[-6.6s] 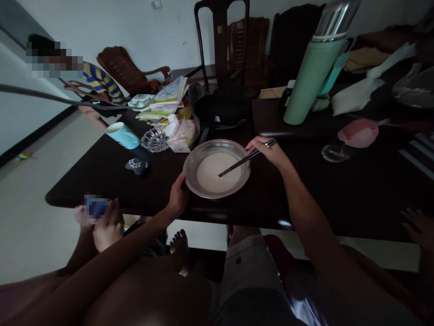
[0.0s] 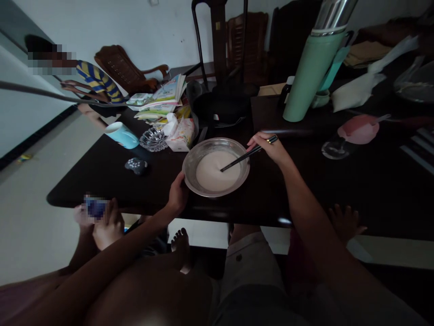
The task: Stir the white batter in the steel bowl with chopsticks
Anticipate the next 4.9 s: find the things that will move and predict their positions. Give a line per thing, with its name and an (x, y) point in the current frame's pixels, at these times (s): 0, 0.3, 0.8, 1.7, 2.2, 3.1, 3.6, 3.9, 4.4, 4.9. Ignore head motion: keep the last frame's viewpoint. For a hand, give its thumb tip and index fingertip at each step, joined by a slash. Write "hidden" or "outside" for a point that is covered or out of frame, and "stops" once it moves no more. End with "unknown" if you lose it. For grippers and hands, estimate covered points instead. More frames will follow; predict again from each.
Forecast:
pair of black chopsticks: (248, 154) (247, 151) (245, 156) (242, 151) (249, 156) (238, 155) (246, 155) (242, 154) (245, 159) (237, 157)
right hand: (249, 137)/(245, 146) (249, 137)/(245, 146) (248, 138)/(244, 147) (246, 141)/(243, 148) (249, 138)/(245, 146) (244, 144)/(241, 151) (247, 139)/(243, 147) (246, 141)/(243, 149) (247, 140)/(243, 149) (243, 144)/(242, 153)

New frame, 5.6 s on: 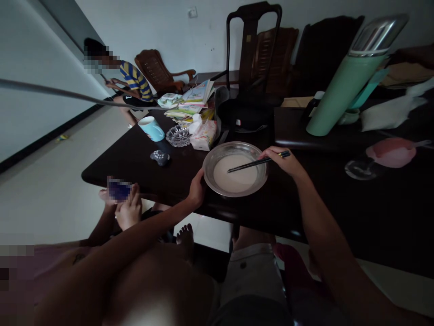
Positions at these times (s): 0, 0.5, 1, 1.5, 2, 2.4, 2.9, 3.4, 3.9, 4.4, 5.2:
pair of black chopsticks: (258, 162) (269, 160) (261, 163) (267, 158) (263, 163) (260, 162) (265, 158) (262, 163) (261, 158) (266, 162) (259, 163)

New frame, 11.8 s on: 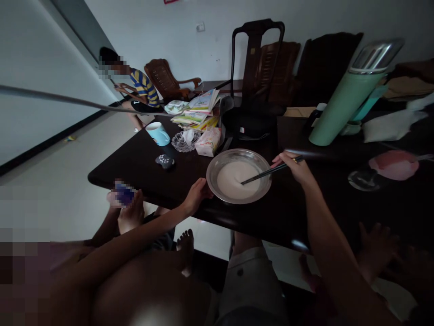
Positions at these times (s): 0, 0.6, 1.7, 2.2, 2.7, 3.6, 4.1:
pair of black chopsticks: (271, 171) (266, 167) (268, 165) (276, 166) (275, 170) (279, 167) (275, 171)

